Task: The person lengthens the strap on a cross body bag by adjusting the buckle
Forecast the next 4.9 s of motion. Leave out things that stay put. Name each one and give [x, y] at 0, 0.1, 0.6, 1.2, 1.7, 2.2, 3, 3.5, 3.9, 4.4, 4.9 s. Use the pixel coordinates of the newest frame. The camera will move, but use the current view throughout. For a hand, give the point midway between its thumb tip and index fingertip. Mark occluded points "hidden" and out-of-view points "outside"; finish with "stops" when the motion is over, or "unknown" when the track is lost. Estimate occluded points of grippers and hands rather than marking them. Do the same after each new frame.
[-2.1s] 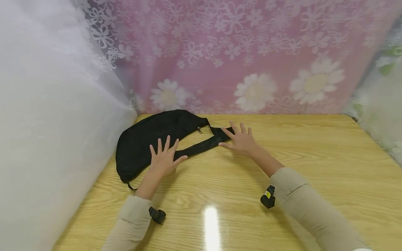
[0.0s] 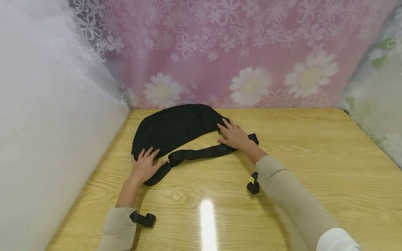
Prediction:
black crossbody bag with strap: [178, 132] [178, 132] [189, 129] [203, 130] [212, 129] [215, 129] [222, 128] stops
left hand: [167, 155] [163, 157] [166, 158] [174, 152] [180, 146] [181, 144] [187, 142] [188, 144] [189, 144] [190, 144] [234, 156]
right hand: [222, 132] [222, 131] [234, 136] [247, 143] [255, 143] [259, 143] [268, 143] [271, 143] [271, 144] [272, 147] [273, 148]

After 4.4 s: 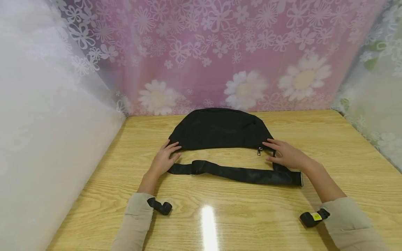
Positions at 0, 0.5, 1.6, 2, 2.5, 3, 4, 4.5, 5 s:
left hand: [185, 150] [230, 161] [218, 167] [200, 165] [233, 163] [243, 163] [241, 158] stops
right hand: [268, 151] [269, 152] [263, 164] [255, 168] [246, 166] [249, 163] [243, 162] [244, 161] [245, 156]

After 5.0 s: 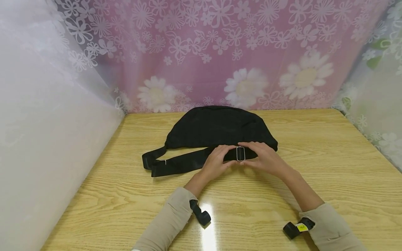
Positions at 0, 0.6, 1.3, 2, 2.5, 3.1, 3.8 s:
left hand: [241, 155] [239, 153] [233, 148] [236, 151] [236, 150] [236, 151] [233, 151]

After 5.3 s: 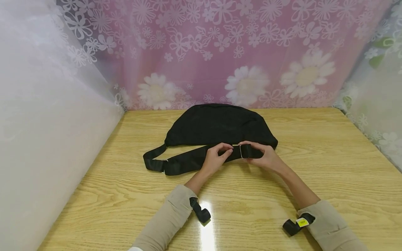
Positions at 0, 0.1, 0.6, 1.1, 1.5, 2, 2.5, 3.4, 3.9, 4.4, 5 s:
right hand: [248, 152] [248, 152] [248, 152] [247, 151] [247, 152] [247, 152] [243, 153] [239, 155] [242, 154] [245, 151] [248, 150]

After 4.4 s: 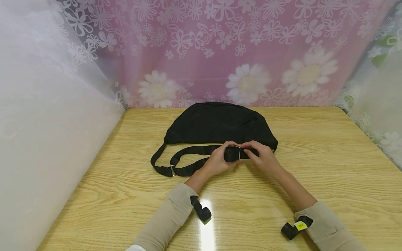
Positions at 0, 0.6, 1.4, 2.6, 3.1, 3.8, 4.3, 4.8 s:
right hand: [247, 150] [249, 149] [246, 150] [245, 149] [250, 150] [255, 145] [256, 144] [242, 152]

